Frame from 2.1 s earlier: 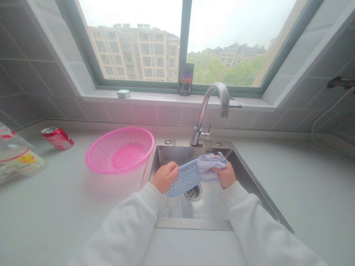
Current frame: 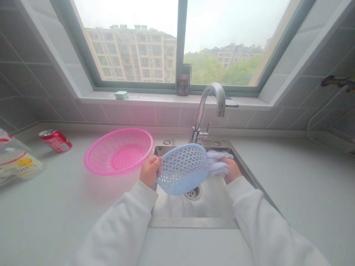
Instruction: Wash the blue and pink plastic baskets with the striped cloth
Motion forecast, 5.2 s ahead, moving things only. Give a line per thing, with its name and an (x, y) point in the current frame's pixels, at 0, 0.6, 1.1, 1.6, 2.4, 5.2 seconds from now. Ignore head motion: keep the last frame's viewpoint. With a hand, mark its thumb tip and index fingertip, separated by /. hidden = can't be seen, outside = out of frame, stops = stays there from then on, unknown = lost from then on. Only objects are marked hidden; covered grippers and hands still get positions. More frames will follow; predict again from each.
blue plastic basket: (183, 169) (182, 165) (183, 163) (183, 163) (177, 156) (195, 164)
pale striped cloth: (218, 163) (200, 175) (203, 173) (204, 174) (215, 160) hidden
left hand: (164, 156)/(159, 167) (173, 159)/(173, 164) (174, 160)/(171, 163) (173, 160)/(170, 163) (162, 155)/(164, 152) (168, 166)/(168, 153)
right hand: (214, 160)/(215, 160) (195, 173)/(199, 172) (200, 171)/(203, 167) (202, 172)/(203, 167) (208, 159)/(211, 157) unknown

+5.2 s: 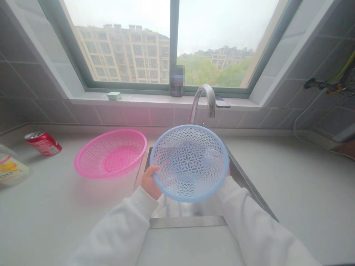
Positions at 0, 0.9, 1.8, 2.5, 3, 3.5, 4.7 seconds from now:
blue plastic basket: (189, 163) (193, 171) (194, 171) (192, 171) (191, 172) (189, 167) (191, 169)
pale striped cloth: hidden (182, 182) (187, 173) (183, 182) (183, 184) (192, 175) (184, 187)
left hand: (162, 166)/(163, 154) (176, 168)/(172, 153) (180, 173)/(177, 156) (179, 172)/(177, 156) (181, 171)/(178, 157) (187, 182)/(180, 157) (186, 179)/(182, 158)

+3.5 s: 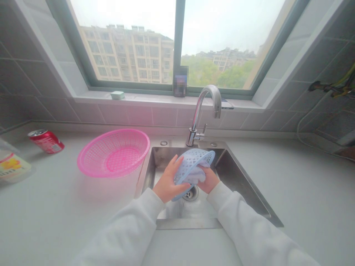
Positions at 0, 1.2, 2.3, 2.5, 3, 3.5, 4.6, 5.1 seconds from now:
blue plastic basket: (192, 168) (194, 170) (193, 181) (197, 178) (198, 178) (198, 178) (197, 174) (195, 174)
pale striped cloth: (195, 176) (187, 188) (189, 171) (191, 171) (191, 172) (191, 171) (191, 183) (188, 179)
left hand: (190, 183)/(182, 157) (190, 180)/(184, 158) (178, 171)/(180, 156) (186, 176)/(182, 156) (187, 179)/(182, 158) (187, 179)/(183, 158) (186, 182)/(186, 160) (184, 177)/(184, 159)
right hand: (191, 164)/(184, 164) (182, 174)/(178, 170) (190, 165)/(185, 161) (189, 164)/(185, 161) (188, 165)/(184, 164) (188, 166)/(184, 164) (186, 171)/(183, 166) (184, 175)/(181, 170)

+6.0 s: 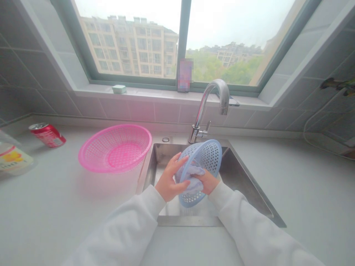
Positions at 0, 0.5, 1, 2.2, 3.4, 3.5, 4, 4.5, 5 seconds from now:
blue plastic basket: (199, 171) (195, 172) (194, 172) (197, 178) (195, 170) (196, 171) (196, 170) (194, 165) (197, 169)
pale striped cloth: (192, 180) (189, 188) (189, 189) (193, 172) (190, 182) (192, 178) (191, 180) (201, 174) (194, 178)
left hand: (188, 182)/(188, 159) (185, 181)/(188, 160) (187, 178)/(187, 158) (185, 181)/(185, 159) (184, 180)/(186, 158) (183, 180)/(186, 158) (183, 181)/(187, 161) (189, 192)/(186, 158) (183, 185)/(188, 161)
right hand: (187, 172)/(183, 166) (183, 183)/(181, 172) (182, 183)/(180, 173) (188, 169)/(186, 164) (183, 173)/(180, 169) (184, 171)/(180, 168) (182, 173)/(178, 169) (193, 166)/(186, 163) (187, 170)/(182, 165)

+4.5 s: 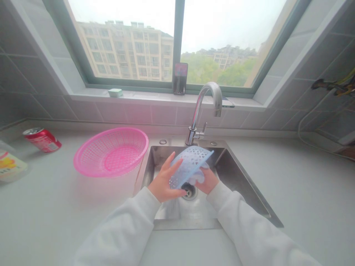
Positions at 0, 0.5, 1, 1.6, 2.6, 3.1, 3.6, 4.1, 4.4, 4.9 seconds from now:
blue plastic basket: (190, 167) (194, 171) (193, 172) (194, 173) (193, 174) (191, 174) (192, 177) (191, 176) (190, 178) (191, 173)
pale striped cloth: (197, 176) (190, 180) (186, 187) (189, 183) (186, 182) (183, 192) (184, 185) (182, 189) (182, 192) (185, 188)
left hand: (186, 194)/(182, 159) (180, 187)/(184, 162) (180, 185)/(183, 162) (180, 186)/(184, 162) (180, 185)/(183, 162) (179, 183)/(182, 161) (180, 181)/(180, 160) (180, 181)/(180, 161) (180, 181)/(179, 160) (180, 185)/(183, 163)
right hand: (190, 167)/(183, 165) (183, 172)/(178, 166) (179, 180)/(174, 173) (182, 176)/(179, 167) (178, 180)/(174, 171) (176, 184)/(174, 175) (176, 184)/(175, 176) (176, 186)/(175, 178) (175, 188)/(174, 180) (178, 182)/(174, 171)

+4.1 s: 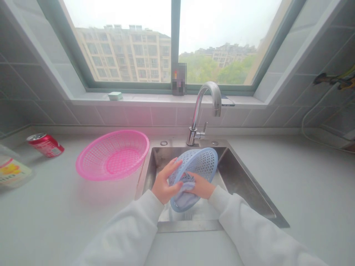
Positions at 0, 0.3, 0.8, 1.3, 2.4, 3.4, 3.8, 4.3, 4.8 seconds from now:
blue plastic basket: (193, 177) (192, 179) (193, 174) (192, 175) (193, 173) (191, 170) (195, 174) stops
pale striped cloth: (185, 191) (185, 193) (187, 189) (185, 191) (188, 187) (186, 192) (185, 194) (187, 183) (186, 185)
left hand: (182, 183)/(181, 162) (182, 182)/(180, 162) (182, 187)/(184, 164) (181, 186)/(184, 163) (180, 186)/(183, 163) (186, 190)/(179, 158) (184, 180)/(181, 161) (183, 175)/(178, 159) (183, 176)/(180, 159)
right hand: (179, 187)/(177, 179) (178, 189)/(176, 181) (180, 184)/(176, 172) (178, 185)/(174, 174) (180, 180)/(176, 172) unknown

